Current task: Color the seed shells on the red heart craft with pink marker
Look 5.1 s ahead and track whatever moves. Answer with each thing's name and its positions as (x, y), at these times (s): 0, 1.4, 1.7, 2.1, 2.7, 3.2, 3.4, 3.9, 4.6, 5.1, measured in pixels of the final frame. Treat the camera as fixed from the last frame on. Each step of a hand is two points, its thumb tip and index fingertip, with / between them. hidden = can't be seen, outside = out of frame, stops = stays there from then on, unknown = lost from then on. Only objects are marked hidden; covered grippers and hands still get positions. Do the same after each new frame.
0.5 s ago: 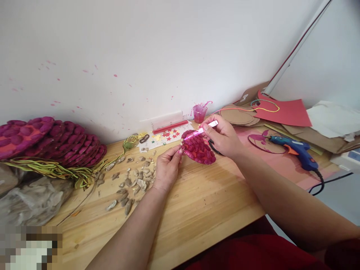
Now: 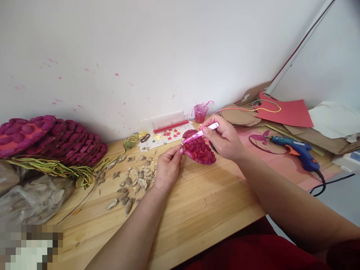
red heart craft with seed shells: (199, 149) (198, 148) (198, 148) (197, 147) (195, 145) (189, 145) (190, 146) (190, 149) stops
pink and white marker: (201, 133) (201, 133) (201, 133) (201, 132) (194, 123) (180, 126) (182, 126) (182, 125) (185, 122) (208, 96)
left hand: (186, 149)/(186, 144) (185, 148)/(185, 144) (185, 148)/(185, 144) (186, 148)/(185, 144) (184, 147)/(185, 142) (179, 145)/(180, 141) stops
right hand: (203, 128)/(203, 130) (202, 127)/(203, 130) (202, 126)/(203, 129) (202, 127)/(204, 129) (191, 120)/(192, 122) (173, 124)/(179, 126) (175, 124)/(180, 127) (176, 124)/(181, 126) (180, 117)/(185, 122) (208, 91)/(209, 91)

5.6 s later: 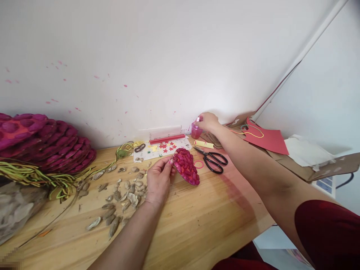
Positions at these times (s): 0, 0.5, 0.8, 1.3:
pink and white marker: (197, 122) (204, 125) (204, 144) (204, 150)
left hand: (176, 159)/(176, 157) (176, 158)/(178, 158) (180, 159)/(181, 159) (184, 161)/(183, 159)
right hand: (194, 124)/(196, 124) (206, 117)/(206, 121) (205, 139)/(203, 141) (206, 146)/(203, 147)

